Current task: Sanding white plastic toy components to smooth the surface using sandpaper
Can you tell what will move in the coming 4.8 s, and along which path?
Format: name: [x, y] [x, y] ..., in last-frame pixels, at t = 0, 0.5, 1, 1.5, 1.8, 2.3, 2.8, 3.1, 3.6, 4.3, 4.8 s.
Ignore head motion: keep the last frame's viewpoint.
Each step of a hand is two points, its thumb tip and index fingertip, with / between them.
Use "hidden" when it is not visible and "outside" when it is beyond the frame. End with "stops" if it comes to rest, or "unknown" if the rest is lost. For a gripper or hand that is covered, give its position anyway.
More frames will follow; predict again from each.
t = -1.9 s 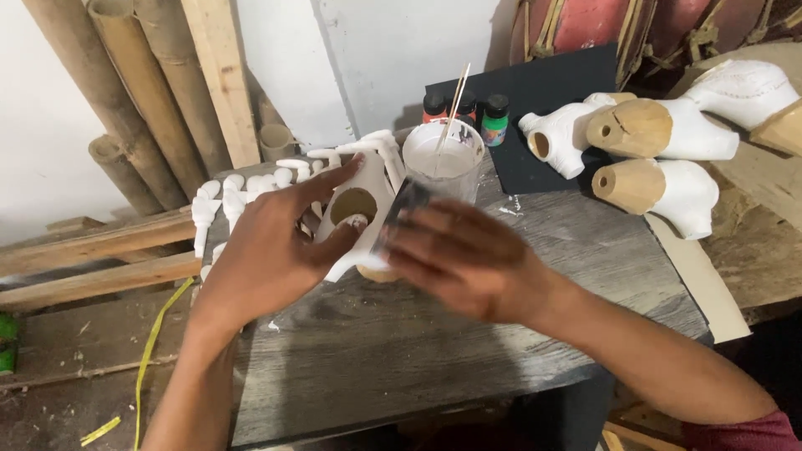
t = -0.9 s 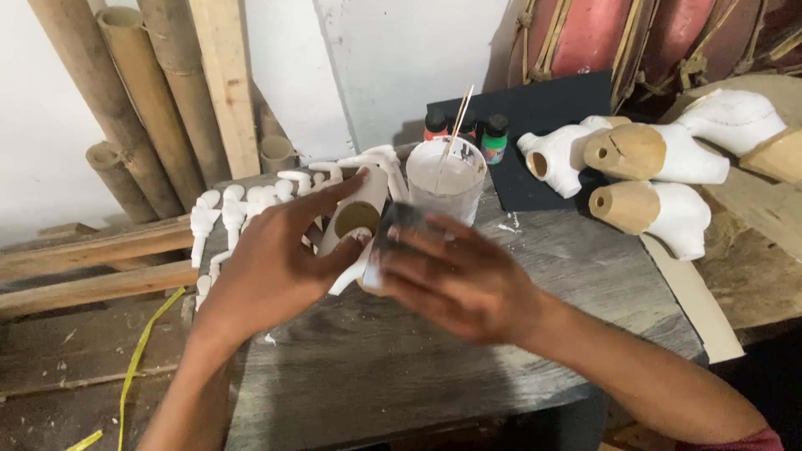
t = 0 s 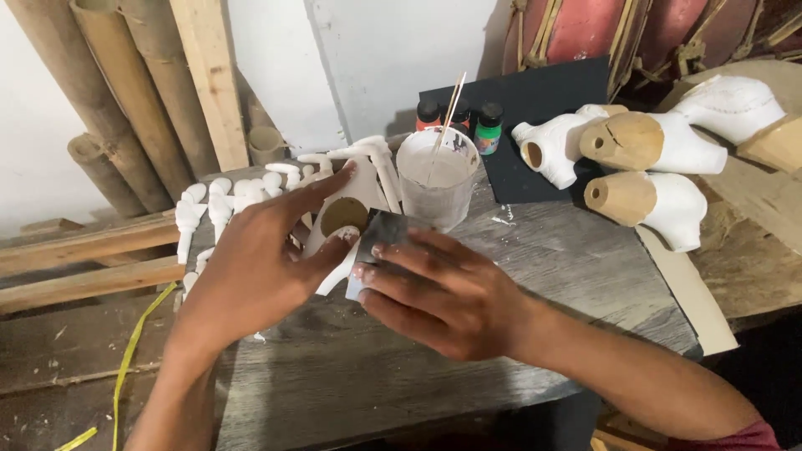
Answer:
gray sandpaper piece: [376, 248] [377, 260] [376, 254] [381, 256] [380, 262] [386, 259] [379, 261] [374, 266] [372, 262] [375, 252] [379, 254]
right hand: [381, 304]/[369, 299] [379, 322]/[371, 313] [382, 306]/[369, 310] [375, 312]/[370, 307] [377, 322]/[366, 311] [384, 316]/[375, 306] [378, 310]/[366, 303] [375, 329]/[368, 316] [370, 325]/[363, 311] [374, 312]/[366, 302] [377, 313]/[370, 303]

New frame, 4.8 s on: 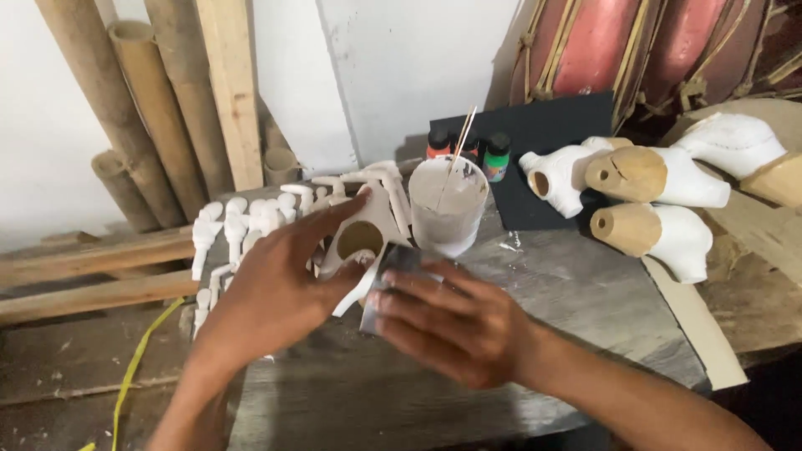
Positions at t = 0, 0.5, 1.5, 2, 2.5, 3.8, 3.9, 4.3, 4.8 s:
gray sandpaper piece: [391, 278] [392, 265] [396, 252] [408, 241] [414, 256] [445, 248] [424, 284] [387, 327] [407, 310]
right hand: [388, 336]/[381, 326] [402, 303]/[394, 285] [407, 290]/[388, 283] [434, 286]/[407, 278] [427, 275]/[409, 259] [450, 252]/[454, 253] [424, 286]/[420, 281] [399, 319]/[388, 313] [423, 329]/[407, 312]

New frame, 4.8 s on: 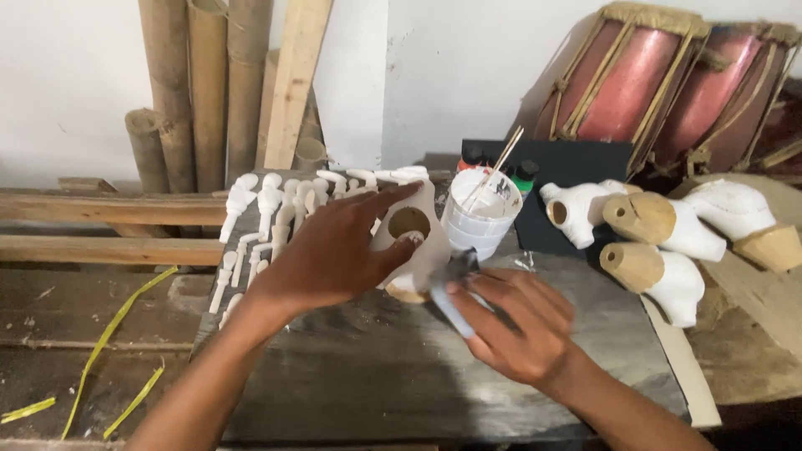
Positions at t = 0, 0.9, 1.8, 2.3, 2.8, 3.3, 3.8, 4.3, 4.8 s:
gray sandpaper piece: [452, 289] [409, 301] [419, 297] [417, 296] [415, 300] [422, 298] [489, 240] [455, 250] [457, 250]
left hand: [417, 243]/[421, 183] [418, 245]/[421, 185] [420, 244]/[422, 184] [417, 244]/[422, 184] [418, 244]/[421, 184] [419, 244]/[424, 186] [425, 242]/[428, 184] [418, 247]/[423, 204] [392, 235]/[406, 216]
right hand: [465, 309]/[452, 292] [425, 308]/[412, 293] [440, 295]/[419, 289] [438, 292]/[418, 291] [421, 298]/[412, 289] [439, 296]/[423, 293] [504, 250]/[497, 240] [472, 267]/[462, 252] [473, 262]/[464, 252]

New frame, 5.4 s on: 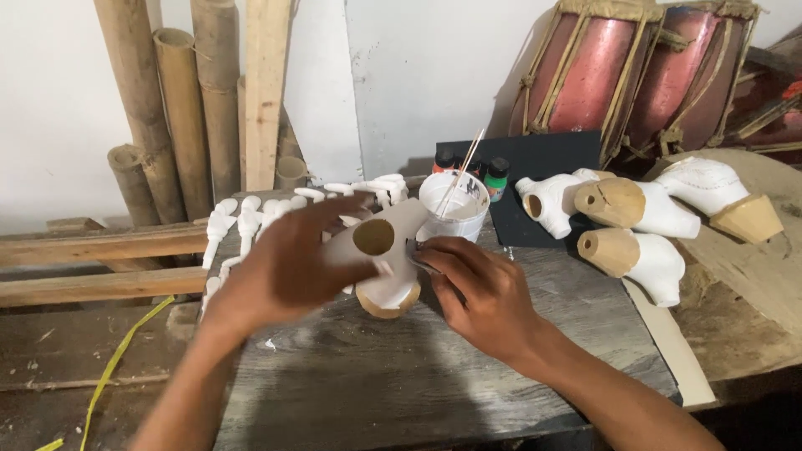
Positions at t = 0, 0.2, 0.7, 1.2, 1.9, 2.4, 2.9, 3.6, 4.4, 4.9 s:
white puppet torso with wooden base: [381, 254] [384, 253] [382, 259] [381, 261] [379, 265] [379, 264] [381, 265] [389, 262] [398, 262] [401, 275]
gray sandpaper piece: [419, 257] [429, 252] [444, 250] [433, 242] [420, 237] [423, 233] [411, 237] [425, 233] [445, 240] [455, 244]
left hand: [387, 274]/[372, 193] [395, 279]/[380, 214] [375, 301]/[398, 228] [385, 285]/[401, 223] [389, 280]/[400, 222] [387, 279]/[398, 223] [387, 282]/[397, 220] [391, 283]/[400, 219] [399, 284]/[414, 225] [388, 296]/[434, 270]
right hand: [433, 266]/[419, 257] [448, 262]/[437, 254] [461, 259]/[444, 256] [452, 267]/[423, 271] [457, 262]/[408, 257] [429, 254]/[403, 255] [436, 248]/[406, 248] [455, 252]/[416, 250] [472, 240]/[448, 229] [480, 257]/[463, 241]

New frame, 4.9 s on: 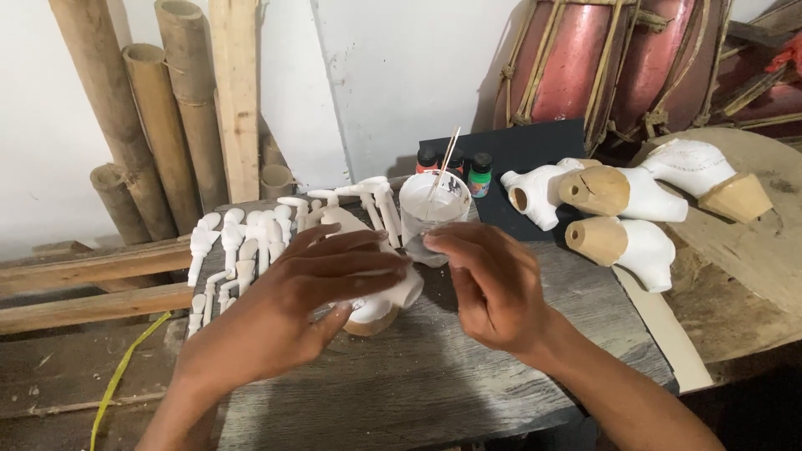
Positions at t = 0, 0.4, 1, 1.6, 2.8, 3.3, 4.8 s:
white puppet torso with wooden base: [372, 283] [366, 270] [365, 273] [367, 274] [369, 260] [359, 259] [349, 262]
gray sandpaper piece: [426, 247] [393, 264] [394, 241] [398, 241] [422, 246] [388, 276] [391, 268]
left hand: [362, 305]/[404, 276] [365, 316]/[357, 209] [376, 322]/[362, 226] [365, 325]/[366, 232] [363, 289]/[352, 214] [348, 284]/[335, 216] [354, 291]/[334, 220]
right hand: [453, 258]/[433, 243] [427, 275]/[401, 265] [418, 268]/[389, 255] [428, 264]/[391, 253] [433, 278]/[422, 265] [397, 302]/[388, 285] [395, 275]/[391, 267]

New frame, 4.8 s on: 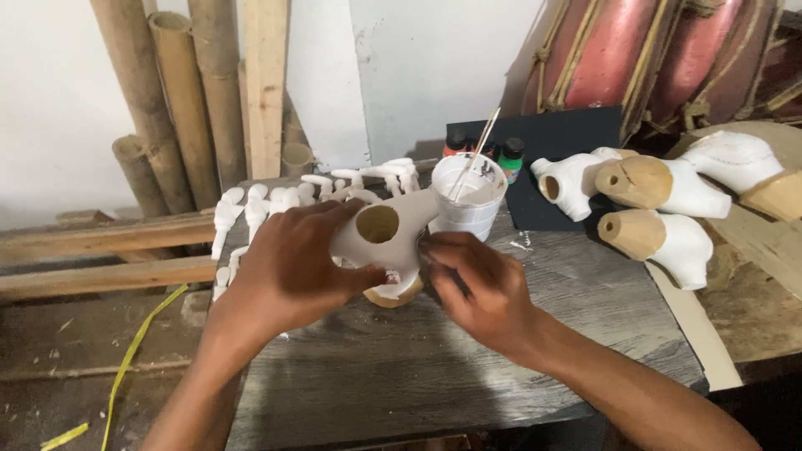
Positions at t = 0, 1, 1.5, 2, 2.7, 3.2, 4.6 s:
right hand: [430, 260]/[429, 252] [433, 253]/[428, 248] [431, 252]/[432, 248] [431, 257]/[427, 250] [431, 250]/[427, 243] [436, 245]/[431, 243] [436, 243]/[431, 240]

